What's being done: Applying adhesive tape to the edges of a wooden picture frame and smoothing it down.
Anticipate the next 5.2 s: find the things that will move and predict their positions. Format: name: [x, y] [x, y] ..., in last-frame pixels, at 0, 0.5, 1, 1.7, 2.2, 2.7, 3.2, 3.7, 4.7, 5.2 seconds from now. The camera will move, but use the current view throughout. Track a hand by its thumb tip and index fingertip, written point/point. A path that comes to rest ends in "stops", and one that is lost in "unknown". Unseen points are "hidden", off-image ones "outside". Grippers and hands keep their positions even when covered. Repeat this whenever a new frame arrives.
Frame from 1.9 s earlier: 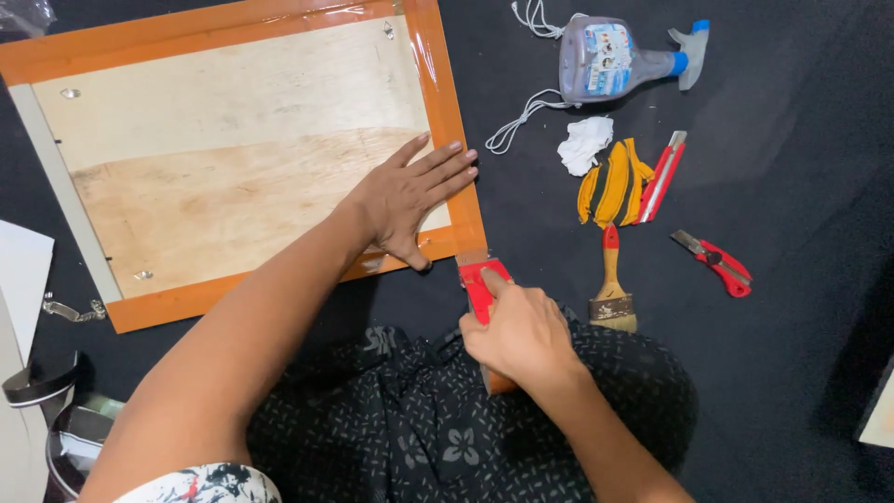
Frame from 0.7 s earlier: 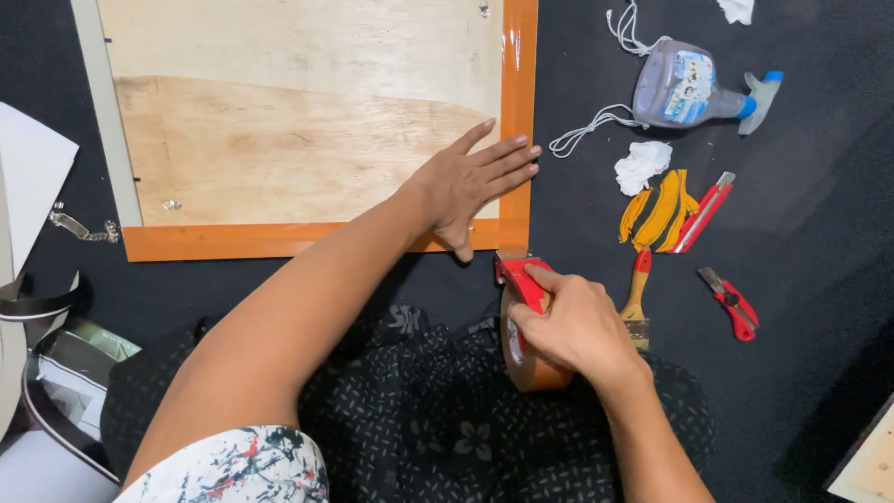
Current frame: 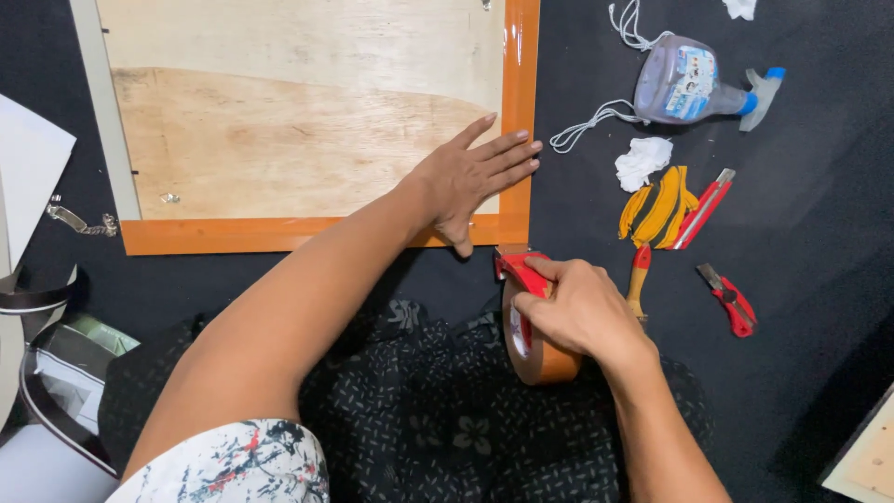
red tape dispenser with brown tape roll: [536, 317] [540, 308] [542, 300] [543, 293] [607, 229] [648, 170] [653, 160] [644, 147] [622, 171] [618, 161]
left hand: [468, 249]/[536, 164] [465, 246]/[535, 164] [464, 246]/[535, 163] [459, 244]/[532, 163] [511, 231]/[535, 154] [497, 236]/[532, 148] [566, 189]/[536, 116] outside [513, 301]/[507, 237] [516, 250]/[517, 208]
right hand: [520, 304]/[528, 267] [520, 279]/[519, 259] [513, 264]/[520, 256] [528, 252]/[530, 261] [657, 221]/[647, 168] [695, 189]/[730, 133] [687, 169]/[730, 118] [687, 138]/[703, 105] [573, 199]/[580, 163] [551, 210]/[545, 179]

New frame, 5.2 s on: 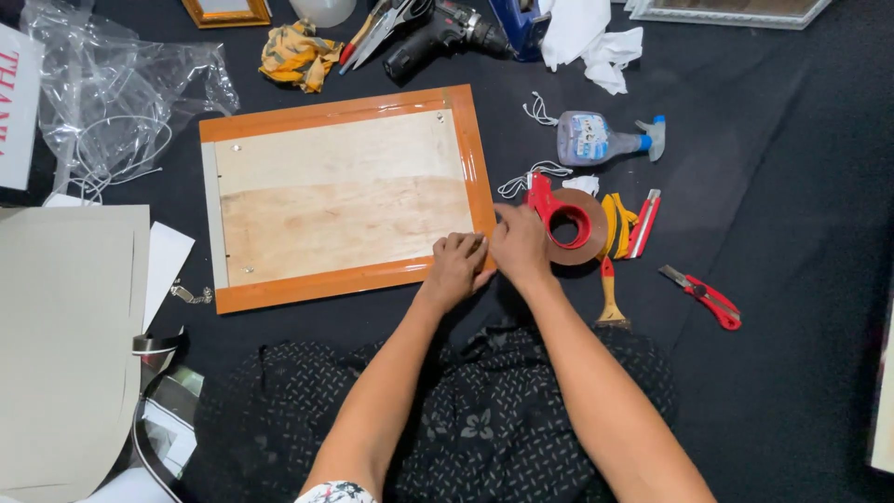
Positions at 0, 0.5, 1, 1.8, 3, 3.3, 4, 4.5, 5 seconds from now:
wooden picture frame with orange taped edges: [346, 197] [346, 197] [346, 197] [346, 197] [342, 188] [343, 183] [346, 180] stops
left hand: [496, 272]/[489, 241] [484, 174]/[475, 149] [483, 75]/[470, 58] [490, 197]/[485, 167] [413, 265]/[390, 239] [416, 266]/[392, 237] [424, 271]/[396, 241] [420, 261]/[392, 235] [341, 255]/[354, 269]
right hand: [503, 226]/[494, 208] [491, 185]/[499, 199] [478, 195]/[488, 206] [500, 186]/[502, 194] [406, 93]/[437, 78] [406, 97]/[425, 77] [448, 52]/[451, 57] [441, 60]/[452, 44] [313, 106]/[338, 95]

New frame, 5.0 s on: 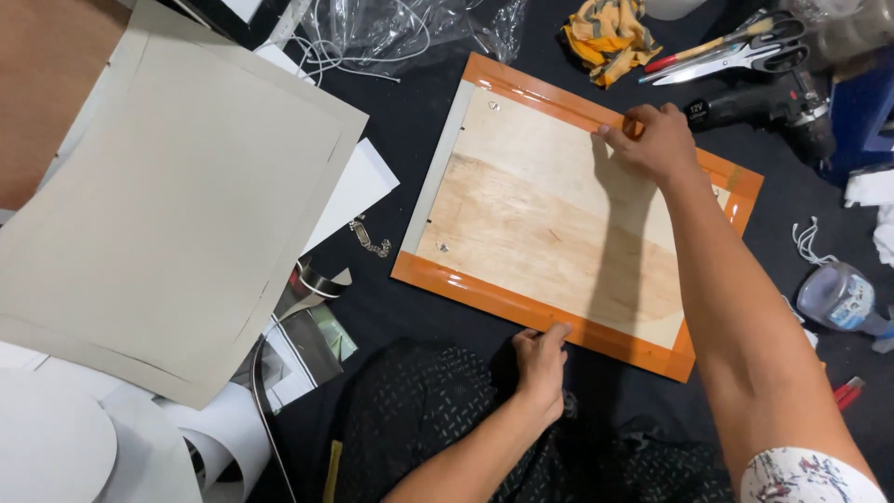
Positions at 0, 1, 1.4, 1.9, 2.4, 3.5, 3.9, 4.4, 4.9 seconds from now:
wooden picture frame with orange taped edges: [576, 217] [752, 126] [639, 193] [569, 218] [575, 229] [560, 227] stops
red tape dispenser with brown tape roll: [773, 367] [773, 367] [773, 367] [773, 367] [773, 367] [860, 377] [892, 362] [804, 357] [798, 334]
left hand: [562, 325]/[547, 330] outside [733, 71]/[735, 42] [654, 134]/[645, 107] [708, 204]/[696, 146] [688, 292]/[675, 225] [796, 266]/[764, 232] [879, 320]/[839, 301] [836, 264]/[815, 256]
right hand: [601, 128]/[627, 126] [768, 324]/[740, 323] [654, 347]/[625, 347] [604, 343]/[570, 355] [627, 336]/[608, 345] outside [881, 402]/outside [810, 400]/[886, 358] [808, 381]/[868, 334]

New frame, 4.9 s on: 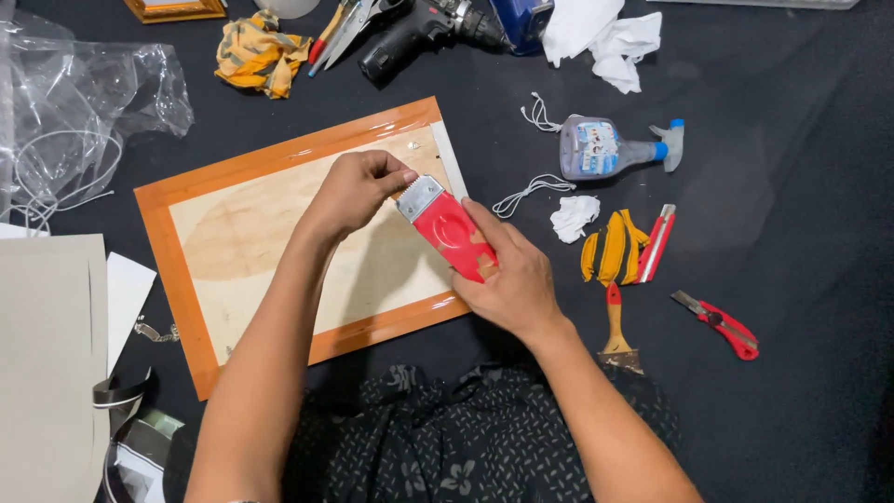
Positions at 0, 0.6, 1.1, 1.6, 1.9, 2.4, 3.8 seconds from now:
red tape dispenser with brown tape roll: [453, 235] [460, 202] [458, 194] [454, 189] [454, 188] [451, 184] [452, 181]
left hand: [421, 165]/[417, 166] [437, 101]/[431, 103] stops
right hand: [459, 274]/[465, 209] [448, 231]/[474, 179] [447, 206]/[472, 172] [443, 205]/[468, 172] [439, 193]/[464, 165] [434, 192]/[463, 164] [433, 183]/[464, 162]

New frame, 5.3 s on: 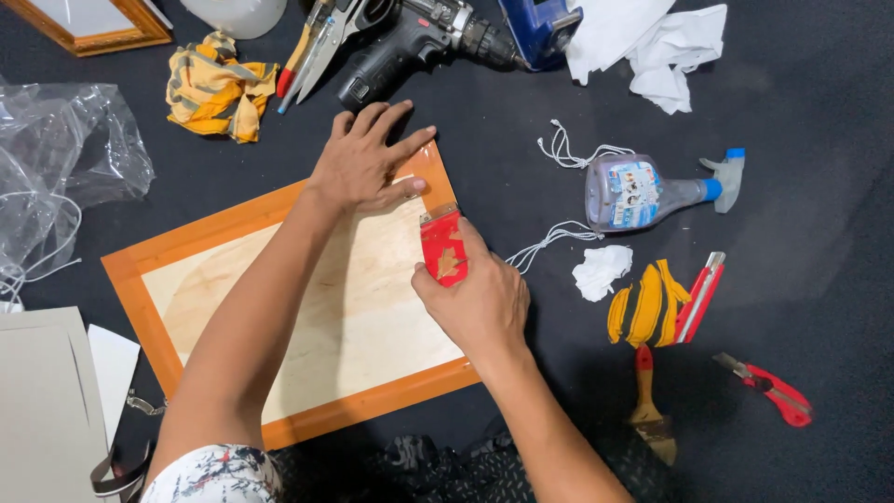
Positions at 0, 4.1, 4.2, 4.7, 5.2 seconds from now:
red tape dispenser with brown tape roll: [446, 254] [518, 408] [517, 408] [534, 423] [532, 419]
left hand: [429, 182]/[431, 129] [419, 238]/[444, 151] [422, 236]/[445, 152] [505, 406]/[531, 341] [503, 374]/[529, 326]
right hand: [416, 271]/[458, 225] [504, 442]/[522, 386] [503, 440]/[520, 385] [514, 442]/[529, 389] [513, 449]/[527, 379]

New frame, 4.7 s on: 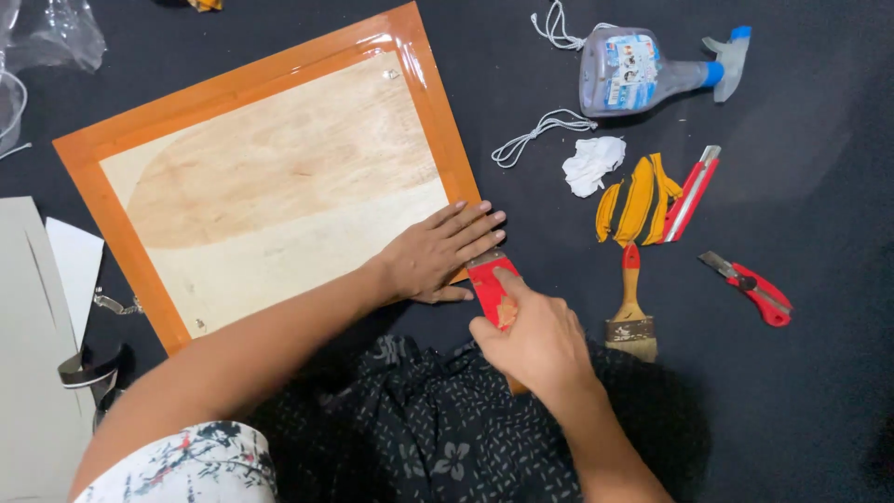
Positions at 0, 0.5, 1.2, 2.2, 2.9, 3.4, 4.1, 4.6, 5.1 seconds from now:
red tape dispenser with brown tape roll: [503, 307] [502, 305] [492, 321] [482, 318] [473, 313] [482, 319] stops
red utility knife with curved handle and black knob: [750, 288] [750, 288] [750, 288] [750, 288] [750, 288] [756, 258] [492, 235] [485, 229] [475, 232]
left hand: [473, 299]/[502, 233] [472, 268]/[500, 218] [459, 263]/[491, 218] [451, 259]/[482, 213] [471, 264]/[482, 200] [469, 265]/[472, 194] [475, 274]/[482, 198] stops
right hand: [485, 322]/[499, 277] [483, 328]/[498, 264] [475, 347]/[488, 288] [466, 334]/[479, 280] [451, 334]/[473, 279] [769, 271]/[788, 250] [531, 228]/[516, 220] [526, 221]/[505, 213] [513, 225]/[488, 218]

